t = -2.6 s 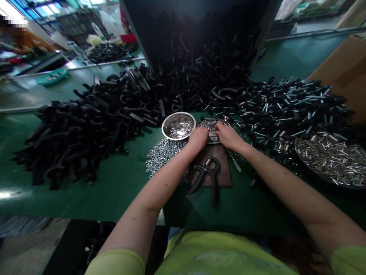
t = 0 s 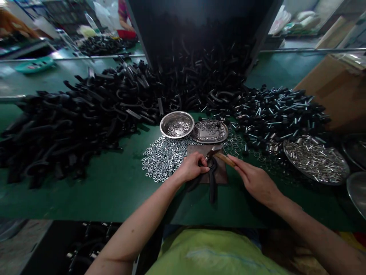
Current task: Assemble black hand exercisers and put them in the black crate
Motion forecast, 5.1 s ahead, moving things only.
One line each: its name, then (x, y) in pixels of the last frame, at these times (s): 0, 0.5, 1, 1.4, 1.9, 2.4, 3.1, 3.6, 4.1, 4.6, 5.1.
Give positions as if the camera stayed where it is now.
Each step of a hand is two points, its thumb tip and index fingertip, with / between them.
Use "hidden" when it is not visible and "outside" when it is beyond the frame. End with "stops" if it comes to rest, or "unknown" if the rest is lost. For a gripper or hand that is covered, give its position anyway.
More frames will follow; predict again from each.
black hand exerciser: (210, 170) (210, 170) (208, 171) (208, 170) (126, 162) (111, 173) stops
wooden-handled hammer: (233, 164) (233, 166) (243, 174) (234, 162) (251, 176) (265, 187) (274, 193) stops
black plastic exerciser handle: hidden hidden hidden hidden hidden hidden (191, 95) (153, 156) (176, 150) (171, 152) (196, 185)
small metal spring: hidden hidden hidden hidden hidden hidden hidden hidden (246, 140) (250, 148) (220, 179)
left hand: (208, 168)/(205, 165) (207, 169)/(204, 163) (200, 177)/(198, 175) (200, 176)/(198, 175) (124, 167)/(120, 169) (178, 116)/(180, 113) (195, 95)/(194, 96) (157, 152)/(157, 149) (169, 152)/(175, 147) (177, 153)/(177, 148) (207, 179)/(202, 170)
right hand: (239, 168)/(229, 155) (238, 170)/(230, 157) (242, 184)/(230, 166) (238, 168)/(229, 152) unknown

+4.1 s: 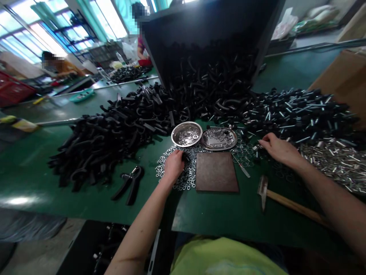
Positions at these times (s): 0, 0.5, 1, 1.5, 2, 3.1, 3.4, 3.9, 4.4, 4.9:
black plastic exerciser handle: (185, 159) (181, 161) (203, 193) (205, 201) (205, 197) (213, 202) (215, 187) (221, 190) (212, 194) (211, 190)
small metal spring: (256, 147) (257, 155) (227, 187) (219, 192) (222, 180) (225, 186) (222, 173) (226, 175) (220, 173) (212, 168)
adjusting screw with black knob: hidden hidden hidden hidden hidden hidden hidden hidden (258, 147) (266, 150)
left hand: (180, 161)/(185, 156) (186, 162)/(186, 157) (214, 187)/(209, 178) (216, 196)/(215, 187) (219, 194)/(217, 189) (228, 201)/(224, 199) (220, 179)/(224, 187) (227, 182)/(227, 191) (214, 177)/(223, 188) (207, 170)/(216, 181)
right hand: (259, 141)/(263, 143) (256, 156)/(255, 158) (225, 186)/(224, 184) (217, 195)/(219, 190) (218, 185)/(219, 182) (250, 168)/(248, 168) (245, 170)/(244, 172) (227, 182)/(221, 182) (256, 149)/(258, 142) (269, 146)/(263, 145)

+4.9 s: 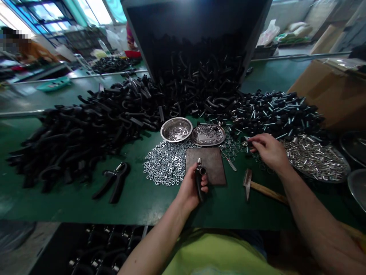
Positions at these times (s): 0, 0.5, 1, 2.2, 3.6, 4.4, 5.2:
black plastic exerciser handle: (199, 183) (201, 185) (199, 185) (197, 168) (201, 174) (203, 175) (196, 177)
small metal spring: (200, 162) (196, 162) (195, 162) (199, 156) hidden (209, 162) (199, 156)
adjusting screw with black knob: (249, 144) (210, 171) (206, 172) (202, 169) (206, 174) (206, 175) (191, 164)
left hand: (195, 164)/(204, 174) (197, 167)/(201, 172) (199, 168)/(200, 172) (204, 174)/(197, 163) (208, 182)/(201, 168) (209, 181)/(205, 163) (188, 160)/(198, 164)
right hand: (252, 141)/(247, 140) (219, 174)/(213, 174) (206, 172)/(206, 168) (194, 148)/(196, 152) (202, 164)/(203, 167) (207, 135)/(206, 138) (204, 165)/(205, 166)

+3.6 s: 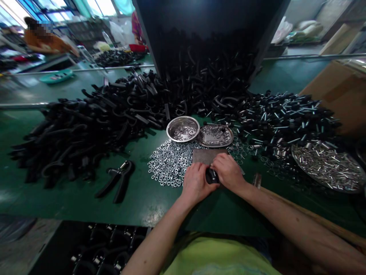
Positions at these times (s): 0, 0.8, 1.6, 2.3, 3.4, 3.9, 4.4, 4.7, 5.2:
wooden-handled hammer: (281, 200) (281, 200) (281, 200) (281, 200) (243, 184) (277, 197) (292, 205) stops
black plastic exerciser handle: (210, 176) (213, 178) (207, 180) (215, 179) (213, 176) (213, 173) (227, 186) stops
small metal spring: hidden (218, 165) (210, 159) (220, 165) hidden (218, 161) (224, 163) stops
adjusting screw with black knob: (215, 176) (215, 178) (201, 166) (216, 178) (216, 176) (218, 175) (233, 173) (230, 173) (234, 174)
left hand: (218, 185)/(210, 170) (219, 185)/(214, 166) (199, 162)/(209, 167) (221, 186)/(217, 167) (219, 187)/(212, 169) (224, 183)/(210, 168) (159, 142)/(157, 136) (124, 133)/(121, 129) (115, 136)/(114, 139)
right hand: (212, 166)/(212, 169) (216, 136)/(215, 138) (216, 168)/(217, 169) (225, 169)/(225, 170) (244, 179)/(236, 173) (268, 199)/(266, 184) (225, 171)/(223, 167) (224, 171)/(224, 170) (227, 171)/(226, 170)

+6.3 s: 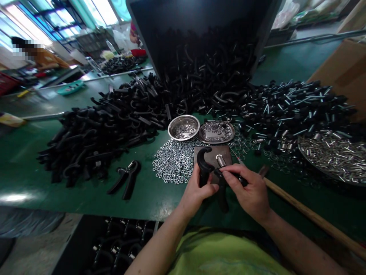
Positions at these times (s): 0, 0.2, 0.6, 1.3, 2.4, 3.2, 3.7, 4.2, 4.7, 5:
wooden-handled hammer: (289, 199) (289, 199) (289, 199) (289, 199) (289, 199) (289, 199) (289, 199) (289, 199) (289, 199) (270, 185)
black plastic exerciser handle: (222, 192) (223, 191) (219, 199) (211, 197) (219, 193) (217, 186) stops
black hooked exerciser handle: (203, 168) (205, 170) (201, 173) (195, 176) (208, 176) (201, 178) (201, 178) (201, 182) (203, 176) (202, 168)
small metal spring: (220, 160) (220, 160) (213, 166) (205, 166) hidden (209, 162) stops
adjusting screw with black knob: (241, 180) (240, 181) (229, 178) (219, 176) hidden (222, 170) stops
left hand: (217, 183)/(211, 165) (226, 189)/(211, 166) (219, 181)/(208, 162) (212, 182)/(194, 159) (217, 184)/(209, 160) (183, 130)/(183, 129) (193, 155)/(194, 155) (207, 168)/(205, 170) (208, 172)/(207, 173) (205, 180)/(208, 168)
right hand: (225, 173)/(221, 173) (222, 174)/(219, 175) (223, 180)/(221, 176) (216, 175)/(215, 175) (210, 171)/(215, 174) (183, 129)/(184, 126) (207, 136)/(212, 135) (205, 153)/(209, 156) (205, 159)/(207, 160) (256, 185)/(260, 177)

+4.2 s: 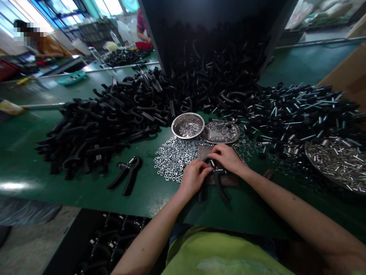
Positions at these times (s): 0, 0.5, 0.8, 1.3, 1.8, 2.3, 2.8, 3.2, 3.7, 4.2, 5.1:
wooden-handled hammer: (270, 176) (270, 176) (279, 190) (239, 161) (251, 184) (269, 192) (268, 190) (267, 189) stops
black plastic exerciser handle: (220, 187) (221, 187) (221, 187) (220, 186) (218, 189) (218, 187) (205, 178) (207, 177) stops
black hooked exerciser handle: (204, 182) (206, 176) (206, 168) (205, 167) (203, 173) (203, 172) (223, 177) (222, 179) stops
adjusting screw with black knob: (224, 172) (226, 172) (227, 171) (227, 172) (225, 174) (226, 174) (205, 162) (209, 163) (209, 163) (209, 163) hidden
left hand: (211, 169)/(209, 170) (212, 173)/(211, 173) (208, 180)/(212, 168) (205, 182)/(213, 169) (204, 181)/(203, 166) (205, 180)/(206, 165) (224, 193)/(221, 176) (210, 144)/(213, 142) (212, 133)/(214, 134) (219, 144)/(218, 138) (220, 170)/(219, 163)
right hand: (209, 153)/(213, 156) (209, 159)/(211, 160) (260, 188)/(265, 180) (240, 163)/(232, 153) (255, 183)/(247, 174) (266, 196)/(260, 178) (248, 155)/(244, 154) (218, 138)/(216, 139) (226, 135)/(222, 133) (227, 144)/(226, 143) (222, 159)/(219, 155)

